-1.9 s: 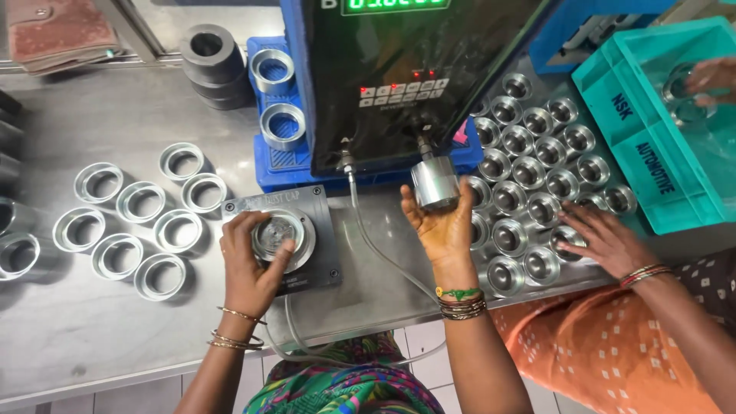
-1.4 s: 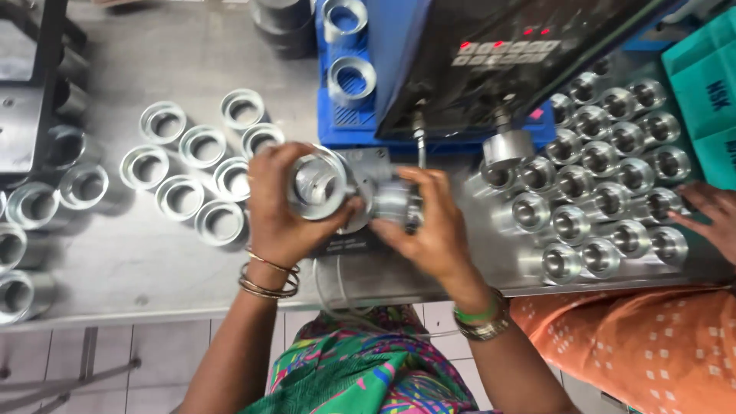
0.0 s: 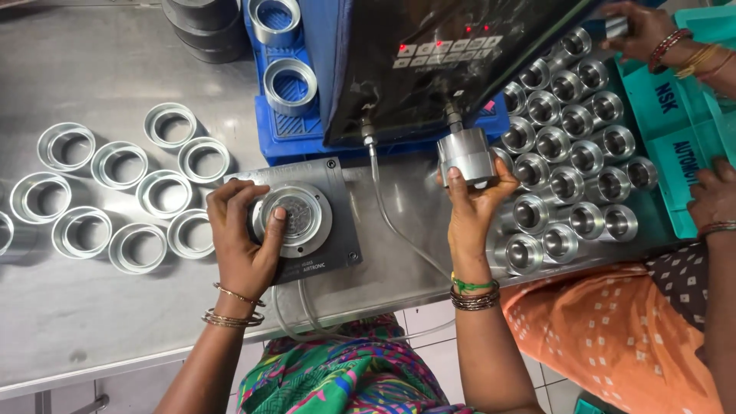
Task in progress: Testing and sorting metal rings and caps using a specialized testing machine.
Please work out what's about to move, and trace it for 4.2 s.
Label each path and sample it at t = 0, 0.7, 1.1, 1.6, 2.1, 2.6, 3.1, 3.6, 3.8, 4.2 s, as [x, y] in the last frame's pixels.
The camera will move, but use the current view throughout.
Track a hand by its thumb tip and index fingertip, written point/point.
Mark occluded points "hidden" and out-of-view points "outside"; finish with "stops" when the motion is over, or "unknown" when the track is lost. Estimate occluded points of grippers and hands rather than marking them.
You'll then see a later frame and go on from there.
shiny metal ring: [193, 233] [193, 233] [193, 233] [193, 233] [193, 233] [178, 219] [129, 207] stops
shiny metal ring: [290, 215] [287, 214] [288, 215] [279, 220] [178, 304] [141, 285] [99, 265] stops
shiny metal ring: [470, 168] [468, 165] [463, 162] [431, 214] [289, 215] [293, 214] [293, 214] [293, 222] [294, 218] [186, 232]
shiny metal ring: hidden hidden hidden hidden hidden [448, 215] [474, 165] [470, 188] [437, 223] [271, 222]
shiny metal ring: [138, 247] [138, 247] [138, 247] [138, 247] [138, 247] [112, 228] [67, 213] stops
left hand: [281, 210]/[264, 190] [280, 211]/[265, 190] [281, 212]/[265, 191] [326, 227]/[286, 177] [228, 292]/[183, 269] [218, 233]/[180, 226] [256, 207]/[243, 191] [322, 243]/[279, 194] [327, 236]/[286, 186] [239, 232]/[177, 206]
right hand: [452, 173]/[493, 160] [458, 165]/[493, 150] [487, 151]/[472, 140] [425, 215]/[434, 177] [302, 236]/[311, 186] [436, 219]/[463, 193] [465, 169]/[505, 152] [474, 179]/[483, 152] [425, 223]/[450, 179] [277, 242]/[283, 180]

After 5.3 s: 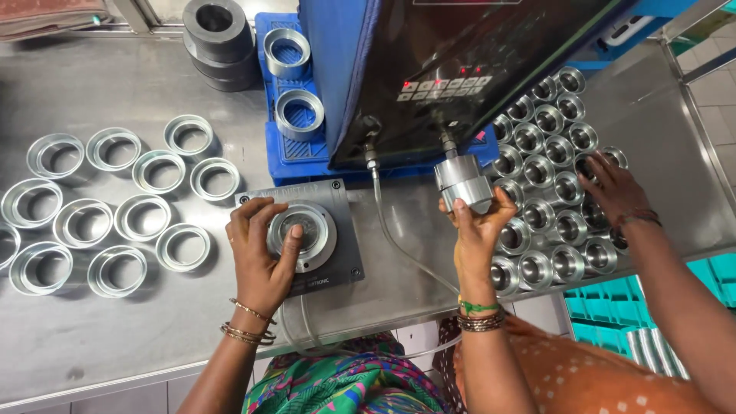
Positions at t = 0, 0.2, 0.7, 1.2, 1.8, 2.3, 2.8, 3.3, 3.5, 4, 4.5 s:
shiny metal ring: [298, 232] [301, 230] [300, 229] [294, 237] [164, 308] [122, 312] stops
shiny metal ring: [468, 194] [464, 192] [461, 190] [460, 205] [292, 227] [309, 228] [306, 233] [304, 234] [304, 233] [309, 229] [200, 293]
shiny metal ring: hidden hidden hidden hidden hidden hidden [463, 260] [463, 193] [460, 193] [445, 233] [295, 226]
left hand: [299, 227]/[284, 207] [301, 228]/[285, 209] [302, 230]/[288, 211] [333, 253]/[297, 201] [233, 293]/[185, 269] [267, 236]/[241, 211] [309, 226]/[295, 204] [308, 227]/[292, 206] [307, 227]/[292, 206] [335, 245]/[307, 200] [240, 293]/[194, 268]
right hand: [457, 203]/[493, 187] [451, 204]/[488, 187] [455, 194]/[485, 176] [481, 198]/[459, 188] [282, 252]/[289, 192] [468, 267]/[486, 257] [441, 264]/[473, 239] [454, 199]/[487, 186] [481, 187]/[473, 176] [442, 232]/[451, 205] [275, 260]/[280, 197]

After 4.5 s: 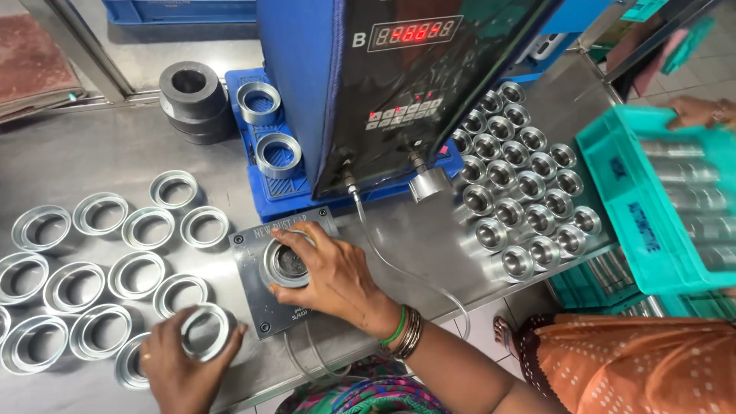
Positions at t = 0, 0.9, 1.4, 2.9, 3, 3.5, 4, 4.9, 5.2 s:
shiny metal ring: [100, 331] [100, 331] [100, 331] [100, 331] [100, 331] [100, 331] [100, 331] [63, 295] outside
shiny metal ring: [182, 297] [157, 266] [152, 262] [152, 262] [152, 262] [152, 262] [152, 262] [99, 249] [101, 254]
shiny metal ring: [205, 332] [166, 306] [58, 301] stops
shiny metal ring: [290, 260] [302, 268] [295, 262] [294, 260] [298, 260] [307, 248] [234, 313] [141, 281] [117, 298]
shiny metal ring: [516, 263] [464, 275] [440, 204] [434, 201] [437, 205] [403, 250] [291, 265] [287, 261] [287, 261]
shiny metal ring: hidden hidden hidden hidden hidden hidden [497, 287] [465, 256] [430, 262]
left hand: [242, 329]/[196, 309] [200, 288]/[177, 284] [306, 249]/[293, 234] [310, 255]/[293, 237] [321, 262]/[293, 237] [332, 264]/[297, 223] [260, 315]/[223, 288] [171, 276]/[144, 251] [206, 265]/[197, 244]
right hand: [275, 290]/[275, 230] [453, 286]/[475, 258] [432, 219]/[461, 198] [435, 203]/[456, 187] [448, 201]/[451, 189] [397, 260]/[410, 222] [301, 284]/[303, 228] [449, 264]/[477, 235] [419, 272]/[441, 239]

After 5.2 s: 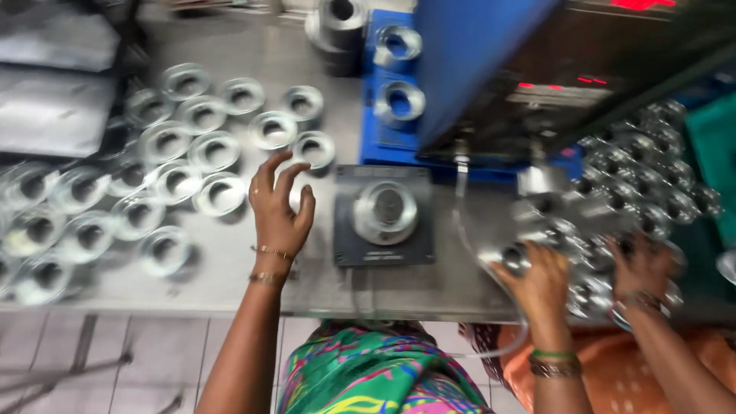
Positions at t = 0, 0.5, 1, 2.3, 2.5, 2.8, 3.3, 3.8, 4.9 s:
shiny metal ring: [386, 209] [401, 211] [398, 210] [285, 191] [283, 189] stops
shiny metal ring: [512, 259] [555, 217] [545, 207] [399, 210] stops
shiny metal ring: hidden hidden hidden hidden hidden [521, 287] [518, 285] [540, 210] [541, 209]
left hand: [308, 191]/[307, 170] [402, 204]/[396, 186] [403, 205]/[395, 186] [304, 197]/[288, 177] [332, 194]/[318, 174] [388, 202]/[378, 179] [404, 208]/[396, 187] [401, 205]/[392, 186] [416, 232]/[398, 190]
right hand: [493, 265]/[528, 241] [535, 228]/[568, 215] [549, 211]/[557, 210] [380, 231]/[404, 179] [468, 252]/[495, 231] [511, 287]/[547, 271] [515, 280]/[534, 261] [532, 221]/[571, 214] [549, 207]/[565, 197]

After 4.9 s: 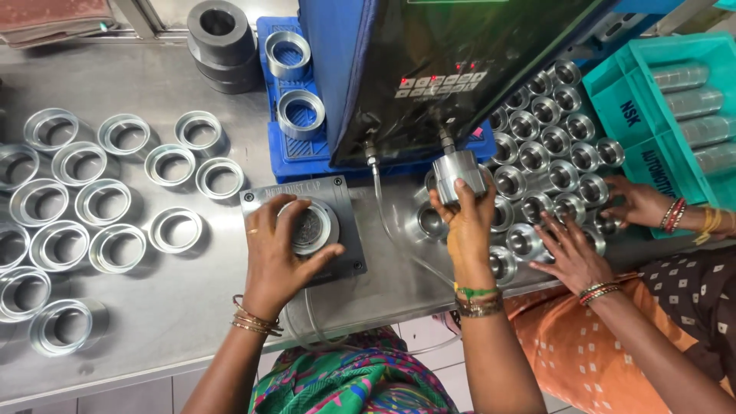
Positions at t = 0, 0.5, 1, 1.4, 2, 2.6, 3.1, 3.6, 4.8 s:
shiny metal ring: [175, 230] [175, 230] [175, 230] [175, 230] [175, 230] [175, 230] [175, 230] [160, 206] [147, 178]
shiny metal ring: [307, 227] [221, 226] [186, 252] [163, 268] [163, 268] [163, 268] [163, 268] [163, 272] [174, 214]
shiny metal ring: [460, 186] [317, 219] [309, 220] [305, 225] [303, 227] [313, 224] [221, 265] [218, 226] [199, 174]
shiny metal ring: hidden [436, 262] [440, 253] [447, 245] [461, 180] [461, 181] [472, 175] [474, 173] [319, 214]
left hand: [332, 241]/[303, 202] [273, 236]/[217, 204] [214, 238]/[192, 220] [306, 228]/[287, 204] [303, 228]/[287, 205] [335, 243]/[306, 196] [244, 270]/[206, 241] [229, 213]/[202, 203] [194, 226]/[171, 215]
right hand: [462, 185]/[478, 171] [299, 248]/[311, 191] [439, 275]/[453, 241] [430, 253]/[458, 217] [465, 179]/[480, 172] [459, 186]/[480, 169] [474, 170]/[486, 161] [473, 166]/[494, 156] [398, 218]/[404, 204]

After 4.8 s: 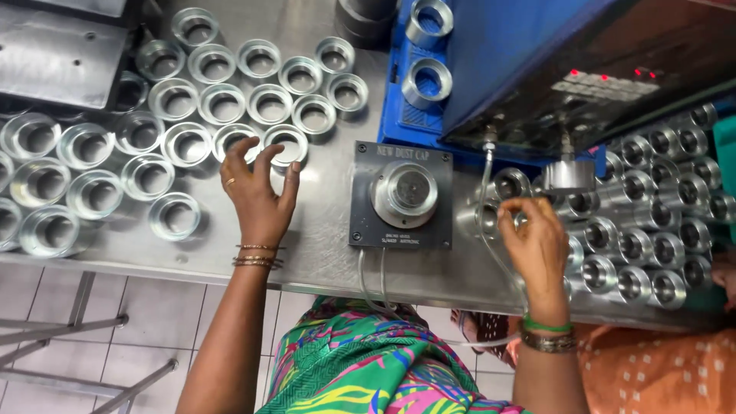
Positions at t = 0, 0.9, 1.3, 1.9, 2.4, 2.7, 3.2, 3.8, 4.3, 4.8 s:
shiny metal ring: [408, 190] [405, 203] [409, 201] [374, 172] [216, 197] [220, 190] stops
shiny metal ring: [519, 220] [560, 207] [561, 202] [433, 204] [406, 191] [408, 196] [401, 200] [408, 202] [302, 191] [268, 186]
shiny metal ring: hidden hidden hidden [531, 229] [531, 223] [511, 255] [570, 204] [541, 249] [413, 188] [410, 192]
left hand: [301, 167]/[284, 150] [425, 200]/[414, 179] [427, 198]/[416, 177] [410, 202]/[378, 147] [285, 189]/[272, 167] [417, 192]/[407, 164] [416, 195]/[406, 172] [429, 227]/[419, 176] [334, 201]/[302, 167] [349, 172]/[338, 146]
right hand: [488, 217]/[497, 205] [554, 208]/[591, 208] [605, 200]/[554, 188] [420, 222]/[446, 173] [512, 230]/[528, 228] [491, 260]/[528, 234] [550, 208]/[592, 207] [565, 240]/[556, 227] [389, 208]/[414, 156] [509, 281]/[528, 276]

